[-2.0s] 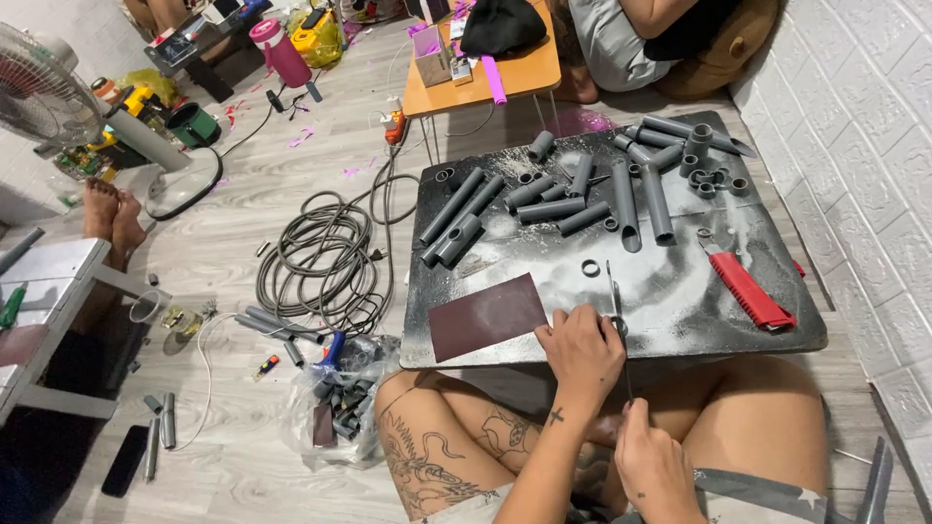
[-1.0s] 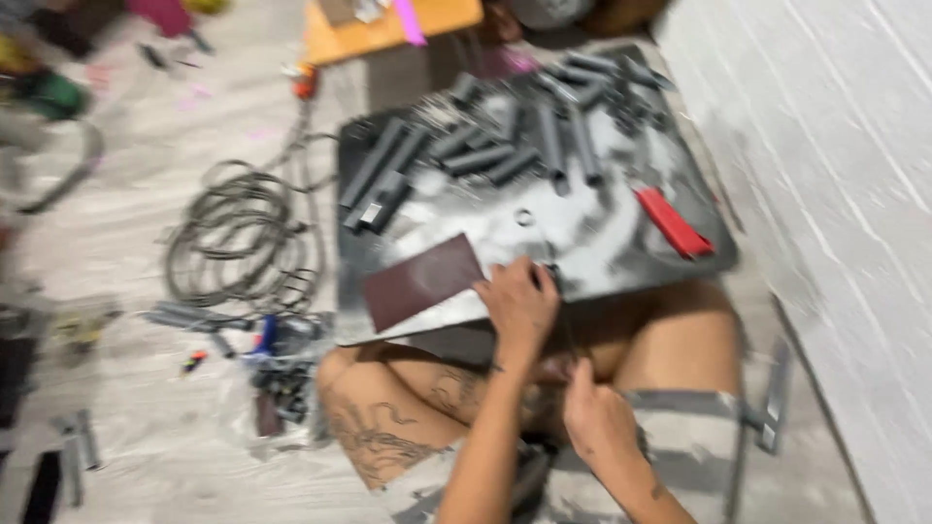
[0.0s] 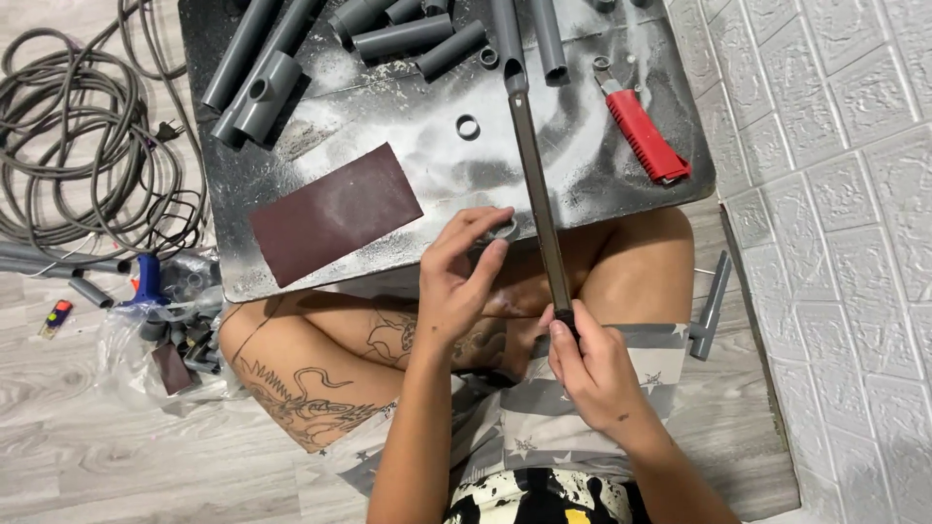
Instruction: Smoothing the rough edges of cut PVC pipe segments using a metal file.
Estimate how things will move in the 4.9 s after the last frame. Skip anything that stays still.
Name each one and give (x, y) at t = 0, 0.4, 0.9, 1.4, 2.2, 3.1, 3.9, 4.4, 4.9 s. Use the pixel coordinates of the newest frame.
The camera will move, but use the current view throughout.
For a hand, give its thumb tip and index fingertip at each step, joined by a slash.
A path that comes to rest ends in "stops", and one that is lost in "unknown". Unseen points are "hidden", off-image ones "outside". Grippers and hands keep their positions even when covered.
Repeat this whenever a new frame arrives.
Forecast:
long flat metal file: (542, 208) (508, 219) (493, 223) (498, 223) (487, 229) (457, 264) (529, 244) (479, 250) (474, 256)
small gray PVC ring: (502, 229) (480, 261) (486, 260) (489, 257) (471, 243) (418, 224) (370, 140) (425, 168) (414, 169)
left hand: (502, 240)/(512, 213) (495, 275)/(487, 231) (489, 275)/(486, 241) (497, 271)/(497, 238) (480, 253)/(477, 223) (426, 235)/(418, 205) (374, 154)/(353, 121) (424, 182)/(418, 146) (412, 180)/(410, 150)
right hand: (555, 324)/(540, 332) (532, 349)/(516, 355) (526, 350)/(510, 350) (524, 345)/(510, 346) (515, 346)/(500, 349) (502, 367)/(487, 376) (552, 352)/(546, 344) (524, 351)/(513, 349) (524, 355)/(509, 351)

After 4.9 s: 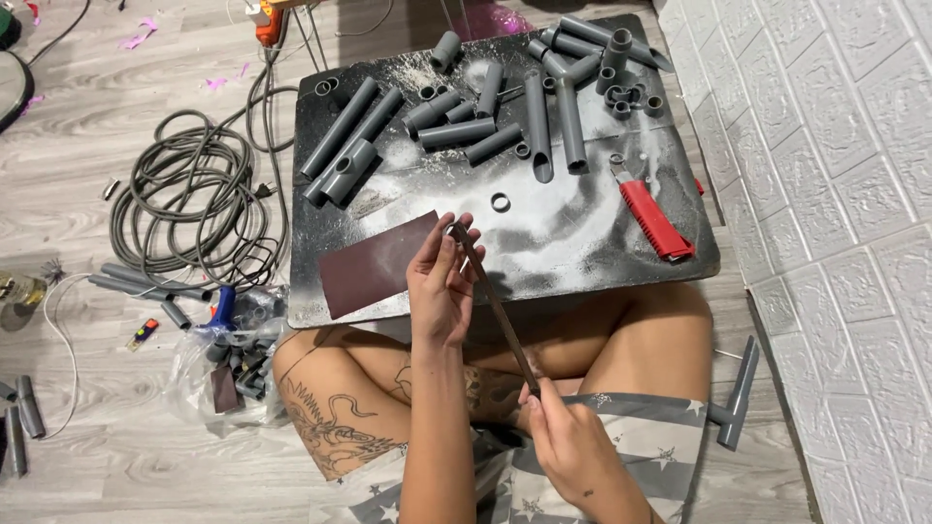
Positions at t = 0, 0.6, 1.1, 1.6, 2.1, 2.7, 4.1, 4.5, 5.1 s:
long flat metal file: (497, 309) (503, 315) (498, 317) (493, 305) (485, 319) (484, 318) (494, 317) (545, 282) (499, 326)
small gray PVC ring: (453, 231) (457, 230) (454, 233) (452, 238) (440, 238) (433, 237) (450, 243) (448, 246) (439, 241)
left hand: (450, 239)/(452, 217) (456, 241)/(453, 222) (451, 243)/(448, 226) (442, 241)/(448, 228) (436, 244)/(439, 226) (427, 243)/(432, 223) (449, 252)/(449, 228) (439, 254)/(442, 232) (434, 250)/(438, 226)
right hand: (534, 403)/(521, 398) (536, 400)/(522, 393) (528, 409)/(515, 406) (526, 401)/(513, 395) (521, 412)/(508, 408) (518, 411)/(506, 410) (523, 420)/(511, 413) (557, 387)/(555, 402) (528, 412)/(527, 411)

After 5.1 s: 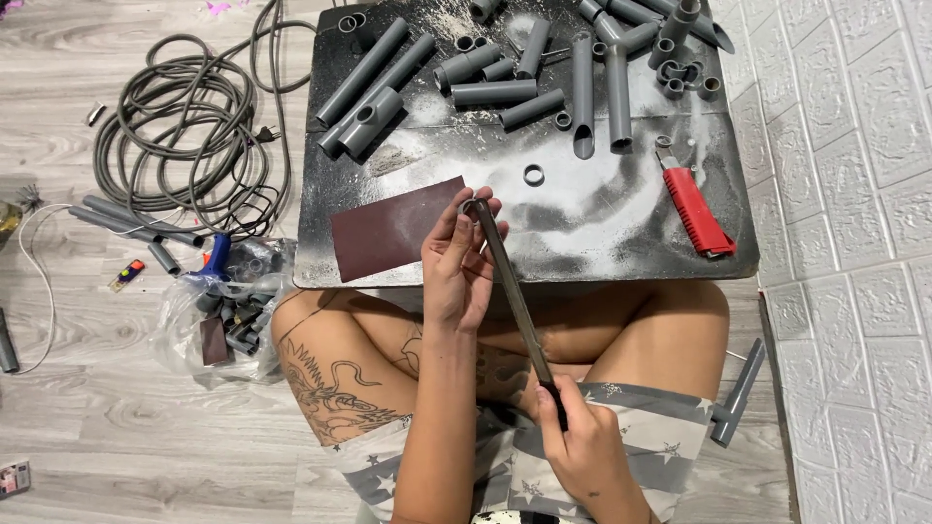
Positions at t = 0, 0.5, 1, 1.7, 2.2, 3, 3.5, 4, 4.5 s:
long flat metal file: (520, 306) (517, 301) (514, 299) (525, 292) (515, 289) (526, 303) (496, 275) (489, 273) (517, 252)
small gray PVC ring: (472, 210) (476, 210) (478, 214) (475, 216) (482, 219) (435, 208) (465, 216) (458, 215) (457, 216)
left hand: (467, 219)/(472, 193) (472, 220)/(471, 200) (478, 224)/(476, 204) (465, 222)/(468, 203) (475, 224)/(484, 203) (428, 212)/(427, 195) (461, 222)/(466, 200) (452, 220)/(458, 201) (446, 221)/(450, 206)
right hand: (543, 398)/(541, 396) (540, 397)/(539, 410) (539, 394)/(532, 405) (544, 397)/(544, 412) (536, 392)/(534, 403) (551, 411)/(533, 423) (523, 379)/(518, 386) (514, 376)/(517, 386) (537, 368)/(537, 366)

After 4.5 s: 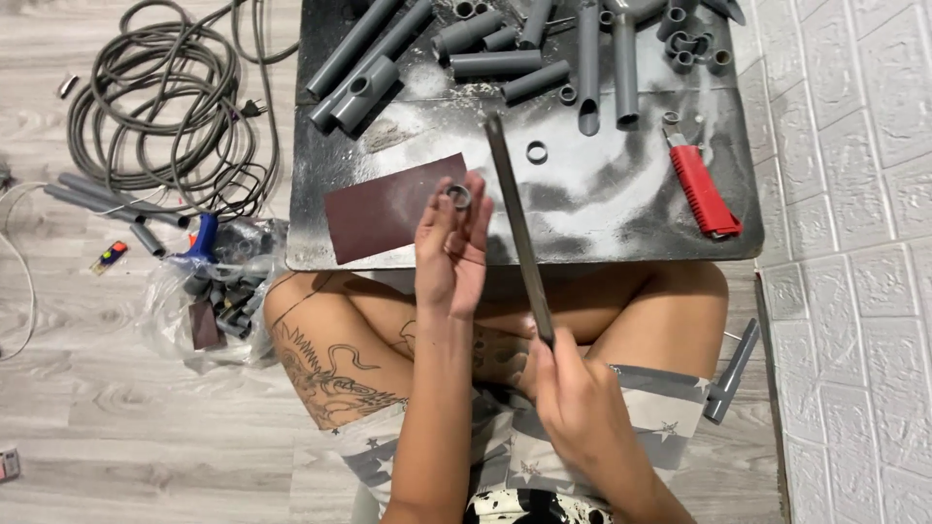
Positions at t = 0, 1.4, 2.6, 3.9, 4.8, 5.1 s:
long flat metal file: (520, 233) (463, 242) (503, 201) (517, 203) (509, 211) (522, 208)
small gray PVC ring: (457, 195) (431, 198) (491, 206) (497, 211) (497, 214) (508, 218)
left hand: (446, 200)/(450, 185) (422, 200)/(436, 182) (487, 215)/(490, 196) (487, 214)/(493, 203) (496, 221)/(488, 210) (513, 225)/(505, 207)
right hand: (540, 352)/(540, 350) (503, 350)/(509, 361) (530, 317)/(528, 331) (532, 324)/(521, 333) (524, 329)/(525, 328) (531, 318)/(524, 318)

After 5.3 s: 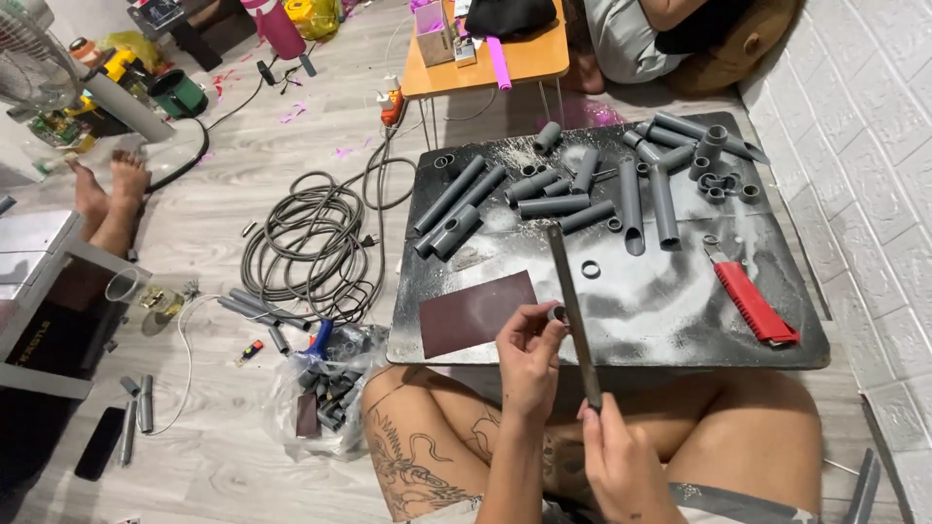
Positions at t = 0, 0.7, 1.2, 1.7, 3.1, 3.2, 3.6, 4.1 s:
long flat metal file: (575, 319) (556, 332) (558, 385) (565, 385) (566, 383) (567, 383) (575, 407) (560, 389)
small gray PVC ring: (561, 314) (537, 310) (510, 302) (516, 306) (524, 303) (525, 303) (483, 303) (516, 306)
left hand: (561, 323)/(557, 308) (534, 316)/(529, 302) (508, 312)/(503, 293) (516, 314)/(515, 297) (522, 312)/(520, 296) (525, 312)/(522, 295) (481, 311)/(475, 295) (512, 315)/(510, 295)
right hand: (586, 416)/(586, 413) (586, 428)/(577, 422) (603, 482)/(596, 472) (608, 475)/(602, 440) (601, 482)/(593, 487) (601, 482)/(588, 481) (618, 515)/outside (599, 495)/(592, 501)

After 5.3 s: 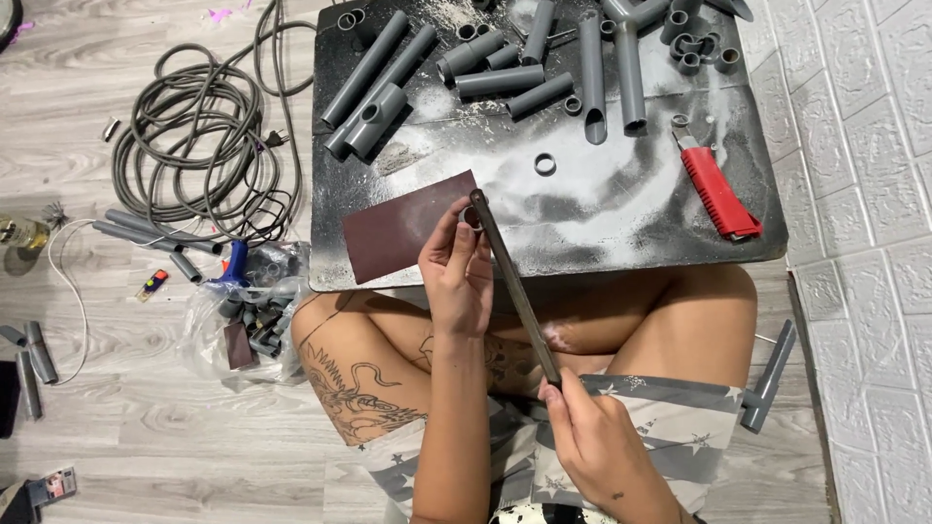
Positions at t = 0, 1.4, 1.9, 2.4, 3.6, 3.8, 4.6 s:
long flat metal file: (517, 290) (509, 301) (504, 309) (507, 288) (509, 292) (504, 291) (499, 287)
small gray PVC ring: (473, 215) (459, 213) (445, 213) (460, 217) (468, 215) (463, 216) (458, 218)
left hand: (469, 227)/(466, 202) (456, 225)/(449, 203) (441, 223)/(436, 204) (456, 225)/(454, 205) (465, 226)/(460, 206) (460, 226)/(455, 206) (455, 227)/(450, 206)
right hand: (552, 394)/(540, 397) (549, 402)/(535, 400) (546, 408)/(535, 413) (542, 390)/(533, 393) (540, 393)/(531, 398) stops

